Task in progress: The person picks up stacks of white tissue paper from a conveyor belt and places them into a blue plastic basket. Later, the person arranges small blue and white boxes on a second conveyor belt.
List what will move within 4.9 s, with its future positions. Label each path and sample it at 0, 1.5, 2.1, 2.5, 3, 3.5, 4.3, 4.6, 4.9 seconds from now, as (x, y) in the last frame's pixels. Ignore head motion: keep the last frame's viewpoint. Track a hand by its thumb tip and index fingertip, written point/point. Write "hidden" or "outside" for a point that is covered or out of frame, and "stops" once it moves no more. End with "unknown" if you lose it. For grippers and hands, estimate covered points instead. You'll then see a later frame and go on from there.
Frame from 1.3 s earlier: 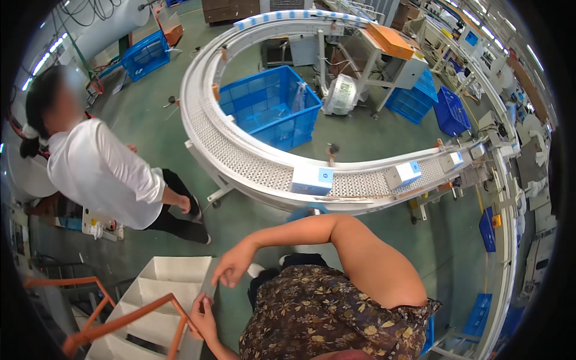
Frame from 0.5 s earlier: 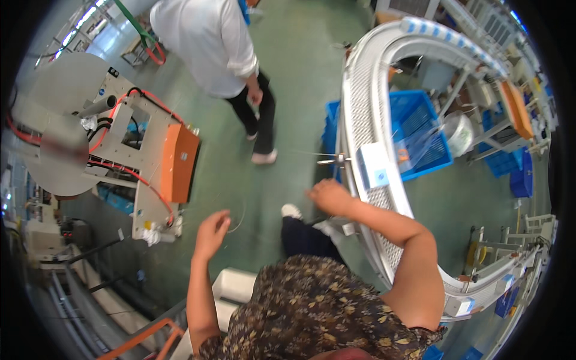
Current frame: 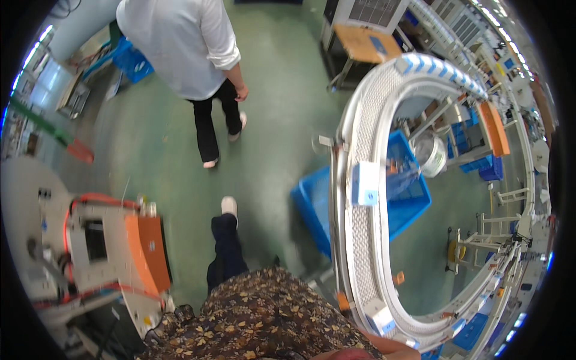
left hand: (208, 298)/(209, 301) outside outside outside outside outside outside outside outside
right hand: (324, 296)/(320, 282) outside outside outside outside outside outside outside outside

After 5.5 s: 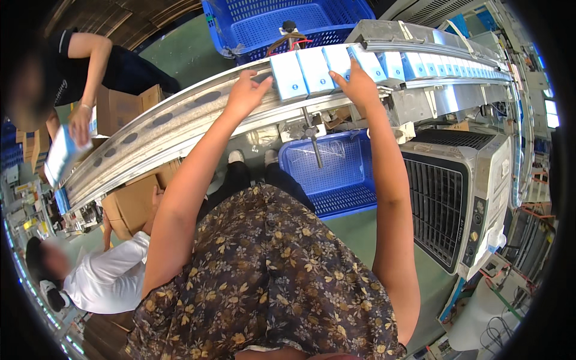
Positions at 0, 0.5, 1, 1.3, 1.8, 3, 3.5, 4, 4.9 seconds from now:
bunch of three blue and white tissue packs: (313, 71) (189, 119) (147, 129) (152, 137) (54, 204) stops
bunch of three blue and white tissue packs: hidden hidden (323, 72) (323, 72) (247, 79) (140, 134) (68, 192) stops
bunch of four blue and white tissue packs: hidden hidden hidden hidden hidden (334, 70) (303, 68) (232, 89) (175, 112)
left hand: (270, 82)/(254, 76) (206, 82)/(206, 101) (188, 114)/(172, 99) (157, 113)/(143, 104) (245, 82)/(231, 69) (159, 115)/(138, 96) (251, 86)/(243, 76) (212, 78)/(208, 93) (162, 108)/(149, 103)
right hand: (331, 73)/(348, 61) (233, 71)/(265, 77) (197, 109)/(225, 76) (228, 115)/(234, 94) (279, 70)/(306, 54) (189, 118)/(207, 83) (335, 67)/(365, 58) (267, 62)/(302, 62) (202, 109)/(237, 73)

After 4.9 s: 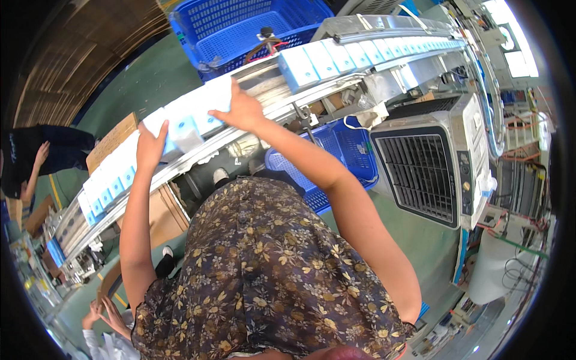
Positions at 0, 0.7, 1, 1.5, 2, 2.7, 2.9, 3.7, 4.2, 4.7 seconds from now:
bunch of four blue and white tissue packs: (189, 117) (162, 134) (160, 134) (116, 177) stops
row of blue and white tissue packs: (328, 58) (328, 58) (328, 58) (270, 76) (235, 91) (209, 110) (194, 120) (191, 127) stops
left hand: (167, 120)/(148, 120) (155, 151)/(147, 133) (156, 138)/(155, 126) (228, 87)/(210, 95) (211, 88)/(199, 106) (178, 105)/(175, 117) (166, 133)/(146, 127) (246, 101)/(254, 89) (241, 99)/(246, 76) (251, 89)/(250, 66)
right hand: (212, 113)/(238, 78) (180, 142)/(195, 103) (236, 124)/(226, 113) (303, 68)/(328, 57) (276, 61)/(300, 57) (246, 75)/(266, 71) (223, 108)/(249, 75) (247, 167)/(241, 158) (250, 176)/(245, 169) (241, 173)/(237, 168)

